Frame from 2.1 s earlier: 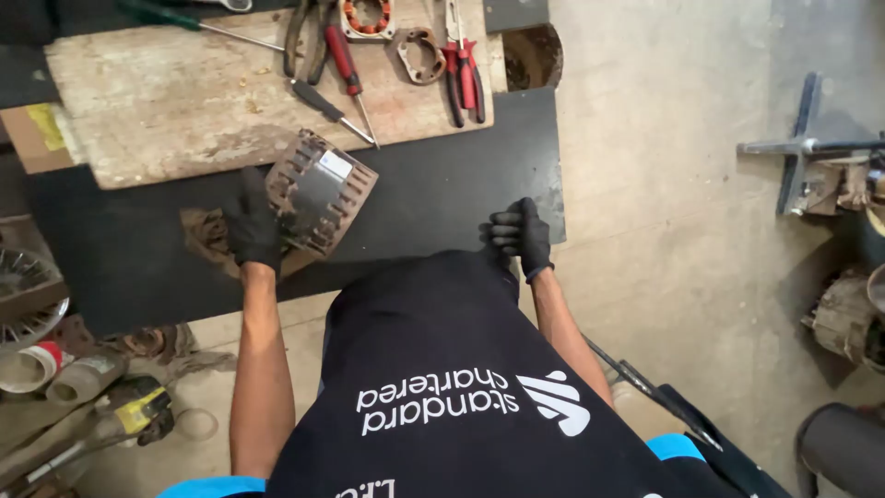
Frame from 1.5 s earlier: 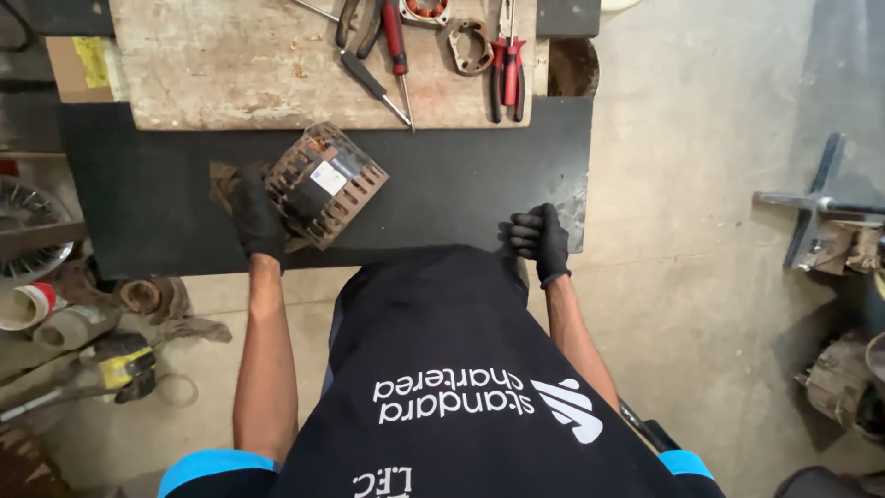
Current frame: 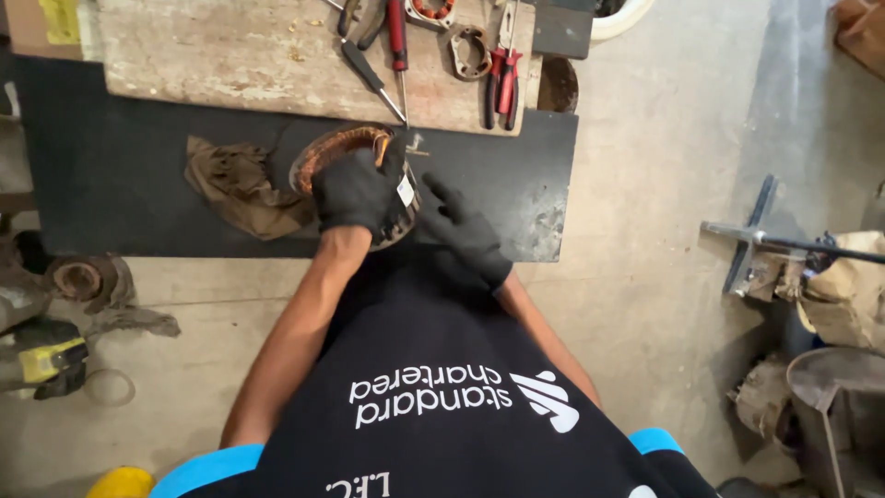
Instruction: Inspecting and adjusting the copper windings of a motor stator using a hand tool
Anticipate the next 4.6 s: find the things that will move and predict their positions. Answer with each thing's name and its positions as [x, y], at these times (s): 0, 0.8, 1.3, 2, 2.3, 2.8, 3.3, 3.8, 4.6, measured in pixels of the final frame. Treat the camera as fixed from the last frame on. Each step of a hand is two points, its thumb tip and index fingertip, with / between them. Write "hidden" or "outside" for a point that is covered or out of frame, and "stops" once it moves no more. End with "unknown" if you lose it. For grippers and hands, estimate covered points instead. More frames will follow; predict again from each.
motor stator with copper windings in a slotted metal housing: [354, 180] [391, 180] [419, 179] [447, 187] [461, 191] [481, 201] [484, 205] [470, 209] [452, 209]
left hand: [402, 143]/[376, 177] [420, 165]/[412, 152] [374, 183]/[367, 157] [407, 196]/[401, 169] [429, 198]/[410, 161] [464, 222]/[442, 167] [467, 232]/[453, 177] [441, 208]/[432, 164] [411, 201]/[413, 171]
right hand: [417, 210]/[429, 176] [394, 229]/[440, 157] [429, 205]/[470, 154] [456, 233]/[465, 210] [460, 233]/[475, 209] [477, 244]/[499, 200] [502, 227]/[503, 209] [466, 255]/[494, 219] [447, 245]/[465, 210]

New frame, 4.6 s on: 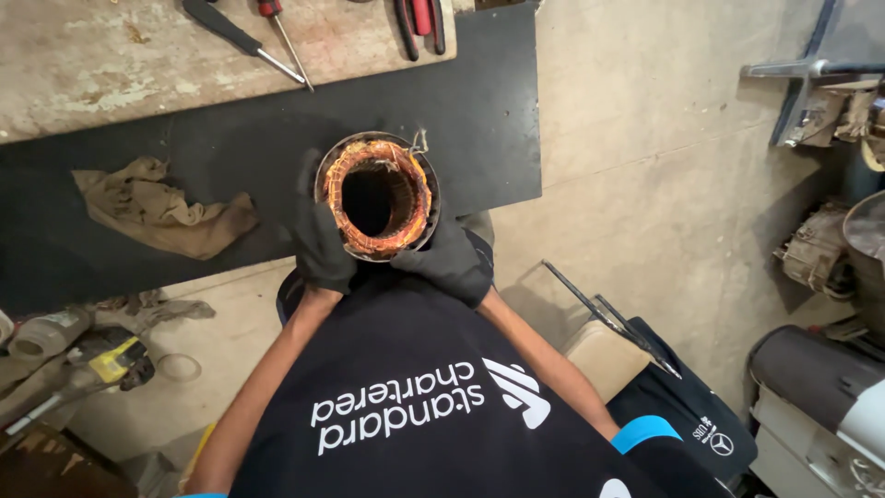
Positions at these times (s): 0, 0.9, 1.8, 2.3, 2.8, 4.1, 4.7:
motor stator with copper windings in a slotted metal housing: [376, 196] [346, 171] [340, 181] [328, 198] [312, 187] [365, 174] [359, 179]
left hand: [321, 205]/[315, 164] [285, 173]/[277, 129] [348, 136]/[332, 116] [361, 137]/[358, 125] [299, 116]/[295, 115] [319, 168]/[298, 145] [305, 191]/[306, 191]
right hand: [377, 246]/[398, 186] [357, 235]/[387, 149] [349, 267]/[365, 148] [347, 280]/[348, 150] [350, 257]/[326, 115] [397, 184]/[415, 147] [391, 200]/[422, 182]

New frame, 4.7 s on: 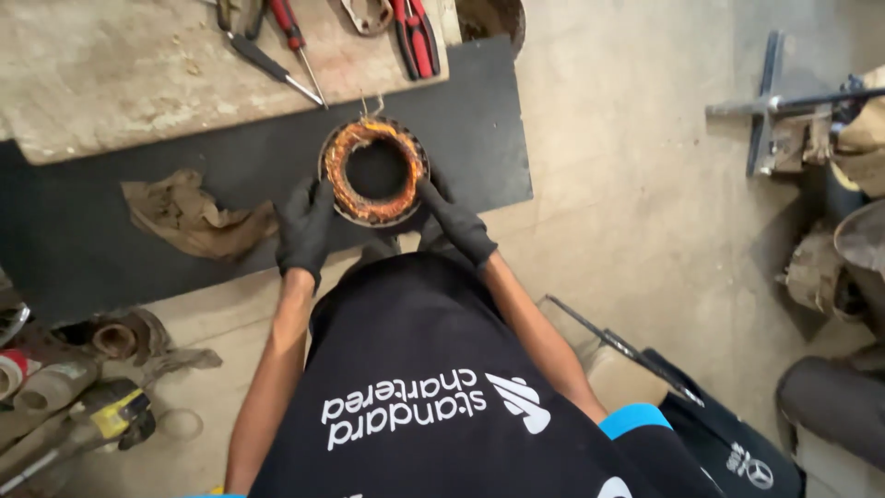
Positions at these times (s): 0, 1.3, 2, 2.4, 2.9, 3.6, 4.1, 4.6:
motor stator with copper windings in a slotted metal housing: [373, 170] [394, 169] [382, 176] [392, 180] [340, 193] [309, 186] [345, 186] [413, 168]
left hand: [326, 184]/[327, 187] [373, 139]/[355, 138] [426, 157]/[421, 161] [445, 191]/[430, 198] [391, 243]/[376, 218] [311, 208]/[289, 193] [348, 236]/[339, 213] [334, 244]/[334, 235]
right hand: [402, 175]/[428, 174] [466, 133]/[461, 129] [427, 162]/[430, 143] [452, 185]/[451, 179] [404, 167]/[399, 157] [253, 125]/[281, 137] [305, 167]/[306, 157] [444, 109]/[441, 102]

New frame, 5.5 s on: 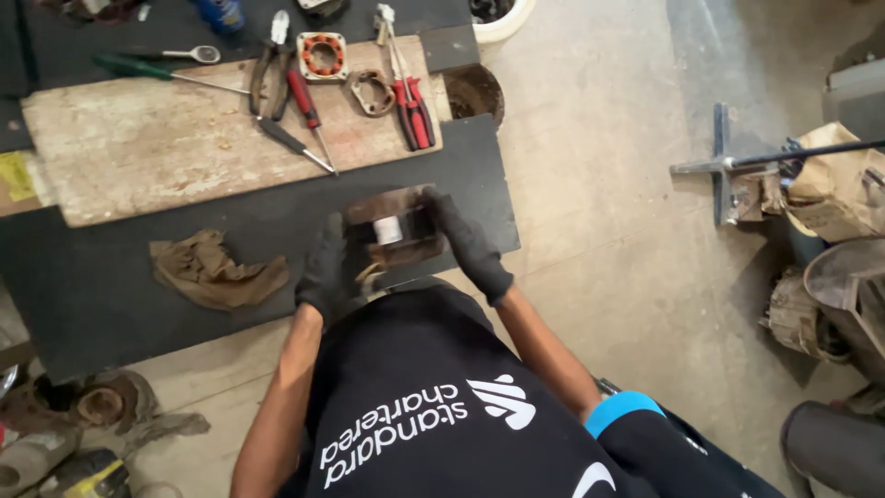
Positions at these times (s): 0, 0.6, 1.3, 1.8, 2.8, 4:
motor stator with copper windings in a slotted metal housing: [393, 228] [290, 257] [356, 241] [357, 248] [355, 267] [361, 280]
left hand: [365, 272]/[334, 219] [268, 227]/[237, 227] [363, 281]/[327, 197] [358, 259]/[339, 220] [349, 299]/[299, 264] [292, 252]/[313, 233]
right hand: [447, 223]/[432, 195] [337, 288]/[338, 206] [402, 273]/[362, 189] [384, 278]/[372, 201] [378, 304]/[391, 225] [431, 212]/[399, 204]

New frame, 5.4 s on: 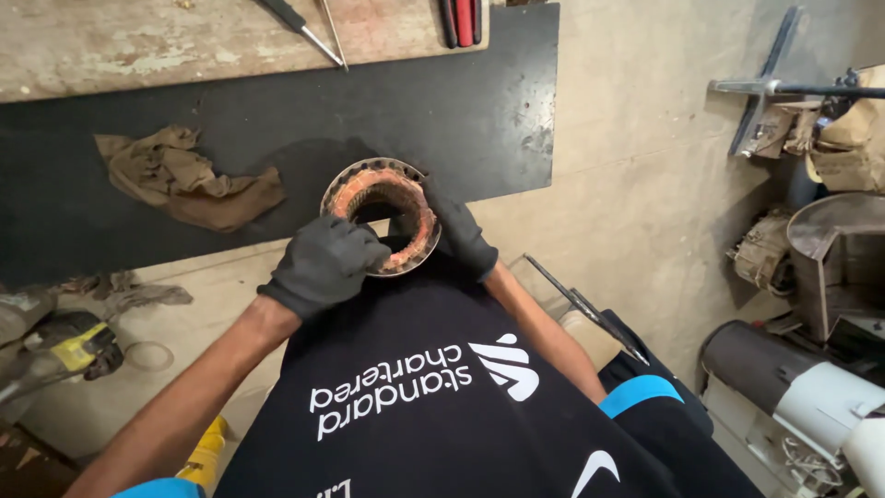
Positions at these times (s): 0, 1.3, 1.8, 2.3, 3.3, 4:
motor stator with copper windings in a slotted metal housing: [380, 216] [377, 223] [386, 204] [383, 178] [413, 145] [390, 156]
left hand: [373, 262]/[372, 258] [371, 230]/[337, 183] [367, 203]/[354, 174] [350, 180]/[343, 121] [411, 89]/[407, 55] [357, 102]/[356, 88]
right hand: [415, 204]/[408, 181] [392, 219]/[404, 175] [401, 186]/[406, 145] [398, 162]/[395, 131] [432, 99]/[433, 89] [393, 95]/[401, 94]

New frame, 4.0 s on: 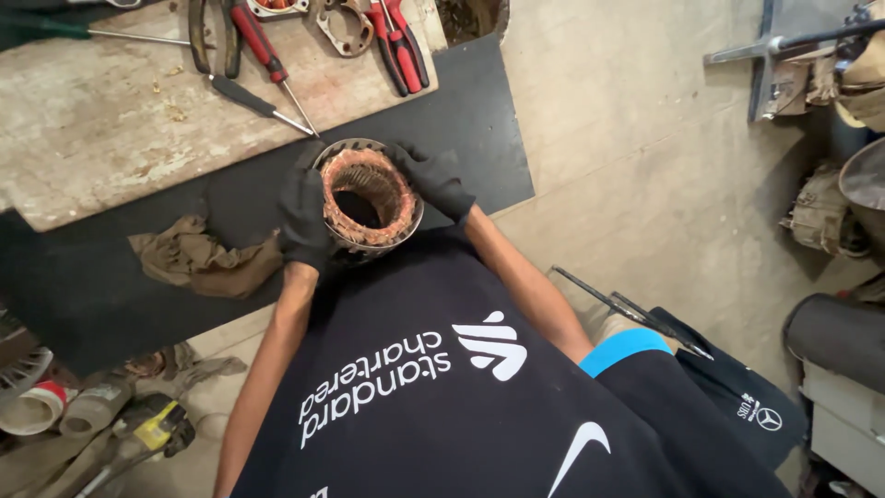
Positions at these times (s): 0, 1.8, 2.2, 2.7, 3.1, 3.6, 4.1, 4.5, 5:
motor stator with copper windings in a slotted metal housing: [368, 198] [363, 200] [369, 191] [380, 184] [370, 195] [348, 191] [350, 223] stops
crumpled brown rag: [201, 257] [201, 257] [201, 257] [201, 257] [201, 257] [201, 257] [201, 257] [201, 262] [117, 273]
left hand: [319, 159]/[320, 148] [343, 160]/[317, 131] [352, 161]/[326, 131] [353, 141]/[344, 125] [310, 157]/[322, 147] [283, 165]/[285, 160] [268, 210]/[290, 207] [218, 262]/[236, 249] [201, 252]/[170, 250]
right hand: [363, 145]/[373, 142] [380, 203]/[366, 157] [343, 191]/[330, 129] [391, 132]/[401, 120] [405, 158]/[397, 139] [361, 155]/[363, 141] [364, 168]/[372, 158] [515, 146]/[470, 144] [421, 176]/[427, 166]

